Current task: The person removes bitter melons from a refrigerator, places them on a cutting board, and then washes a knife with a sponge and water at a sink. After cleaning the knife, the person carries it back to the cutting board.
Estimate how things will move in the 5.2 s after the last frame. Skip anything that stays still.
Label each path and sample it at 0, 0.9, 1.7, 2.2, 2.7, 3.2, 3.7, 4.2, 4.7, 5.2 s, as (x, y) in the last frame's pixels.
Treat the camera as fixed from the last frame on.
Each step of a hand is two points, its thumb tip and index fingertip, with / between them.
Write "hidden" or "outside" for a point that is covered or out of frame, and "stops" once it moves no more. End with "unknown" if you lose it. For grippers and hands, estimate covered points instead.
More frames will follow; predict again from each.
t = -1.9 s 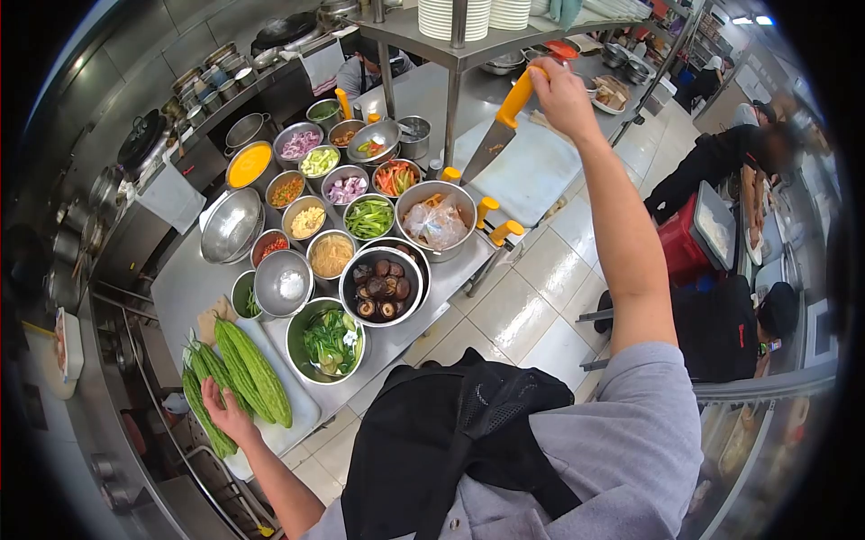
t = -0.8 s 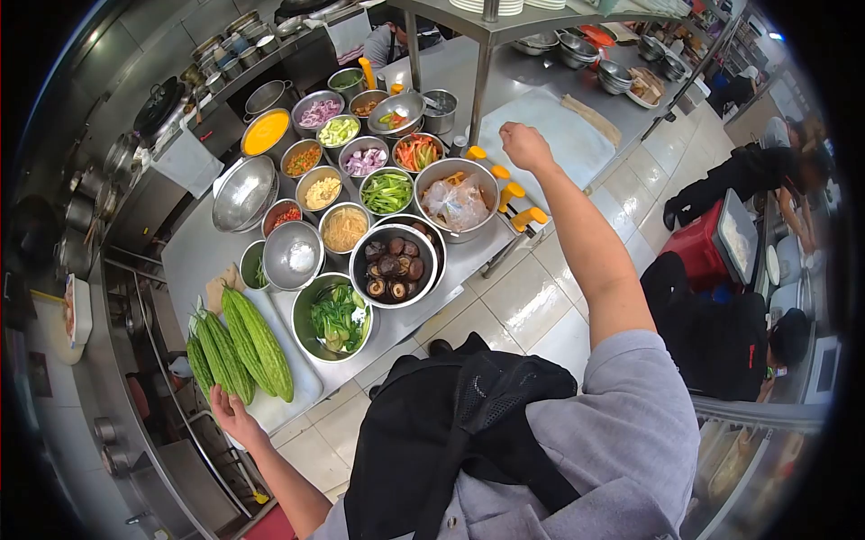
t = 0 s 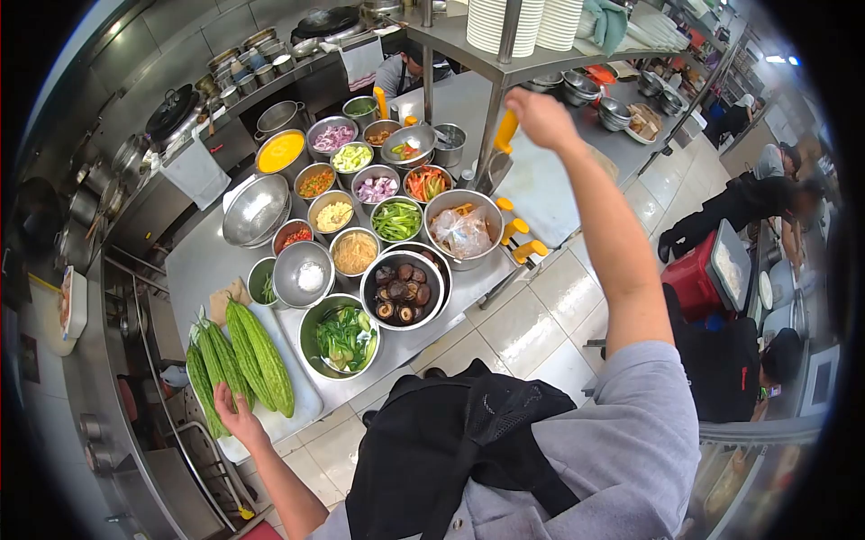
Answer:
long yellow-handled chef's knife: (500, 148) (204, 368) outside (148, 515) (130, 510) (133, 517) (131, 524) (124, 516) (122, 514) (124, 522)
blue and green sponge: hidden hidden outside outside outside outside outside outside outside (135, 530)
left hand: (237, 393)/(222, 381) (238, 391)/(240, 369) outside outside/(152, 537) outside outside outside outside outside (124, 534)/(123, 536)
right hand: (511, 101)/(510, 99) (258, 158)/(242, 171) (169, 508)/(164, 495) (159, 497)/(143, 489) (134, 496)/(127, 492) (136, 506)/(133, 503) (129, 515)/(136, 520) (125, 507)/(130, 510) (124, 507)/(128, 510) (127, 523)/(125, 520)

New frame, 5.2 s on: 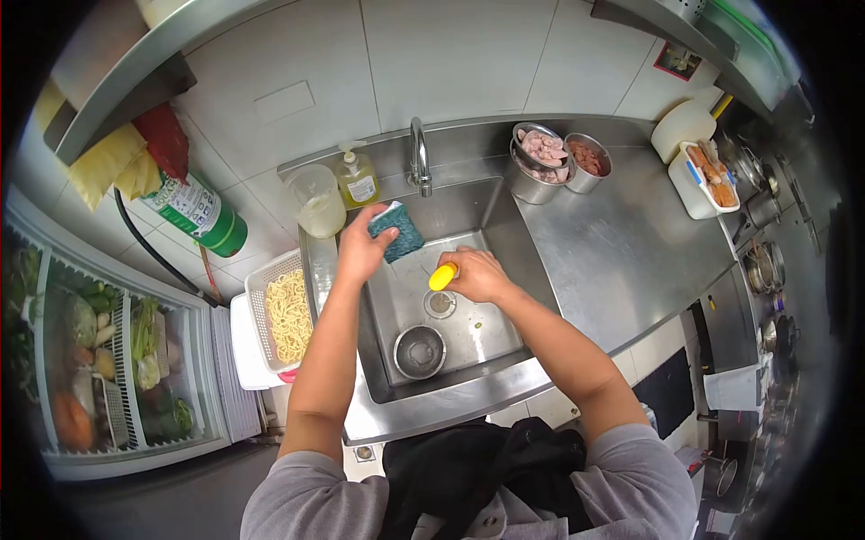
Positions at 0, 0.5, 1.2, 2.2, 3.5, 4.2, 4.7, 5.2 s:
long yellow-handled chef's knife: (443, 279) (468, 275) (436, 263) (438, 271) (424, 252) (412, 254) (423, 251) (425, 263)
blue and green sponge: (396, 232) (464, 221) (559, 228) (476, 241) (517, 221) (475, 255) (486, 244) (502, 252)
left hand: (395, 228)/(384, 207) (423, 239)/(436, 239) (435, 241)/(428, 264) (454, 242)/(439, 259) (444, 229)/(421, 240) (469, 243)/(448, 250) (465, 236)/(442, 241) (463, 242)/(440, 249)
right hand: (440, 281)/(442, 264) (461, 258)/(461, 249) (549, 242)/(544, 219) (486, 257)/(464, 224) (503, 234)/(513, 239) (492, 261)/(487, 252) (493, 262)/(497, 251) (512, 258)/(511, 247)

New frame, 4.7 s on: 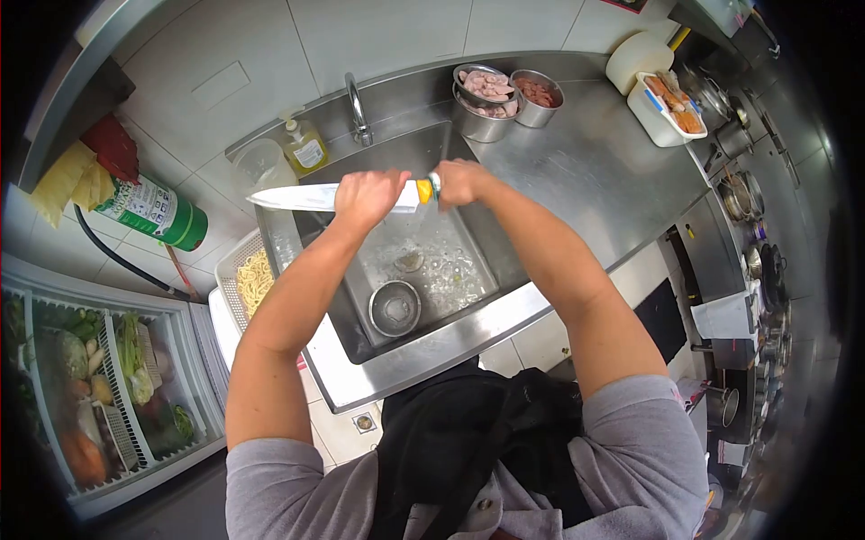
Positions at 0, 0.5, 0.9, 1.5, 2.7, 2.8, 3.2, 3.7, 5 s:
long yellow-handled chef's knife: (368, 197) (372, 209) (380, 223) (385, 229) (408, 250) (405, 251) (421, 258) (421, 269) (409, 247)
blue and green sponge: (438, 185) (457, 192) (476, 213) (469, 210) (465, 299) (461, 296) (426, 242) (428, 217) (396, 251)
left hand: (407, 175)/(387, 185) (406, 182)/(386, 193) (416, 202)/(394, 210) (413, 202)/(396, 216) (440, 259)/(447, 262) (428, 260)/(433, 264) (420, 279)/(430, 293) (425, 300)/(428, 312) (409, 295)/(405, 294)
right hand: (442, 198)/(446, 187) (462, 192)/(461, 182) (466, 230)/(462, 216) (482, 215)/(478, 208) (447, 289)/(448, 296) (453, 295)/(454, 292) (441, 251)/(428, 235) (455, 230)/(427, 220) (413, 265)/(399, 250)

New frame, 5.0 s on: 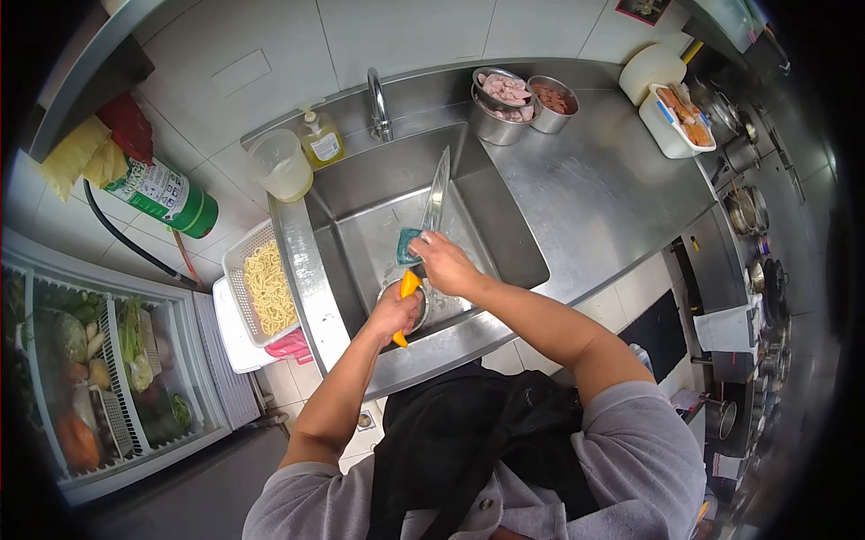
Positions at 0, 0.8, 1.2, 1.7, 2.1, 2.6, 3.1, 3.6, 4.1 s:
long yellow-handled chef's knife: (426, 243) (392, 272) (373, 271) (378, 259) (380, 242) (379, 252) (381, 256) (401, 219) (390, 191)
blue and green sponge: (412, 246) (441, 138) (375, 160) (386, 194) (387, 178) (353, 188) (276, 162) stops
left hand: (423, 291)/(419, 290) (390, 311)/(388, 310) (375, 304)/(374, 307) (384, 278)/(383, 283) (388, 260)/(386, 267) (389, 261)/(389, 269) (392, 261)/(392, 269) (395, 194)/(405, 198) (374, 179)/(390, 182)
right hand: (428, 261)/(415, 245) (452, 139)/(451, 120) (375, 156)/(381, 132) (388, 181)/(384, 169) (385, 172)/(379, 164) (345, 178)/(344, 159) (353, 154)/(357, 151) (390, 209)/(385, 201) (382, 175)/(387, 171)

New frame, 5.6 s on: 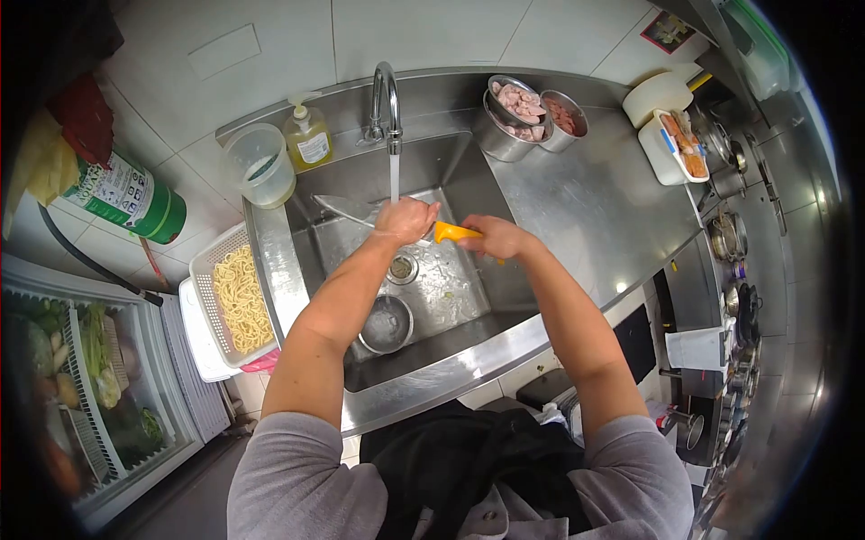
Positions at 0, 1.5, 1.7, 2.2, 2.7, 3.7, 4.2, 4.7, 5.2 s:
long yellow-handled chef's knife: (412, 225) (446, 245) (415, 226) (392, 219) (386, 227) (489, 236) (446, 250) (446, 255) (385, 240)
left hand: (437, 199)/(418, 217) (402, 185)/(403, 182) (431, 193)/(432, 190) (364, 196)/(367, 190) (406, 189)/(406, 184) (363, 225)/(343, 205) (464, 274)/(476, 257) (426, 234)/(425, 231) (387, 196)/(393, 203)
right hand: (461, 238)/(463, 229) (485, 258)/(475, 241) (446, 237)/(445, 225) (393, 215)/(395, 211) (419, 227)/(417, 216) (524, 271)/(531, 253) (481, 281)/(491, 262) (471, 282)/(480, 266) (398, 233)/(400, 227)

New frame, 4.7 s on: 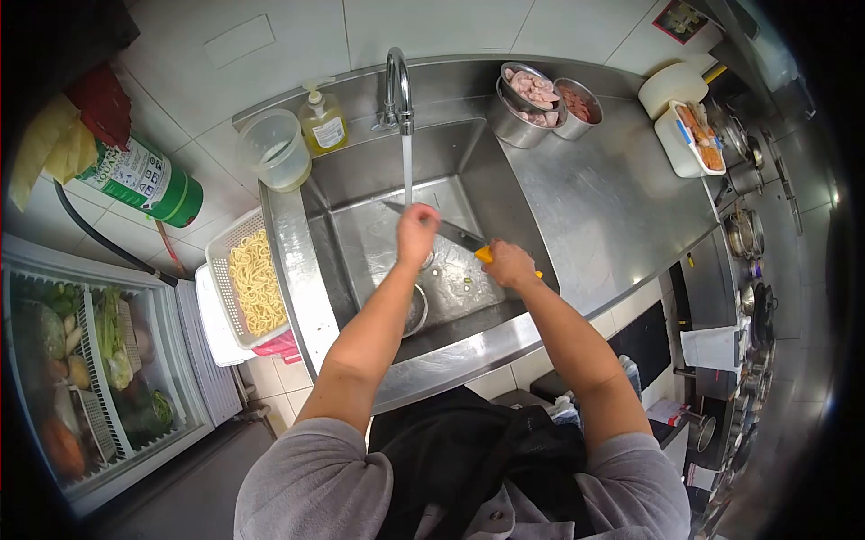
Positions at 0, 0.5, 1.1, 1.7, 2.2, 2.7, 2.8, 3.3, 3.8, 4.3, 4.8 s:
long yellow-handled chef's knife: (459, 238) (398, 223) (476, 240) (598, 297) (648, 370) (615, 463) (632, 461) (669, 474) (669, 485) (709, 441) (747, 413)
left hand: (439, 216)/(439, 213) (400, 177)/(406, 184) (403, 147)/(404, 144) (390, 146)/(380, 130) (447, 255)/(450, 244) (598, 244)/(600, 235) (610, 249)/(612, 241) (670, 224)/(668, 220) (740, 311)/(739, 313) (738, 398)/(733, 404) (766, 404)/(762, 413)
right hand: (484, 264)/(494, 249) (412, 215)/(414, 210) (501, 247)/(506, 240) (616, 336)/(619, 324) (644, 402)/(644, 396) (614, 471)/(609, 473) (628, 473)/(624, 475) (663, 479)/(660, 479) (664, 473)/(663, 484) (700, 437)/(705, 446) (740, 412)/(747, 418)

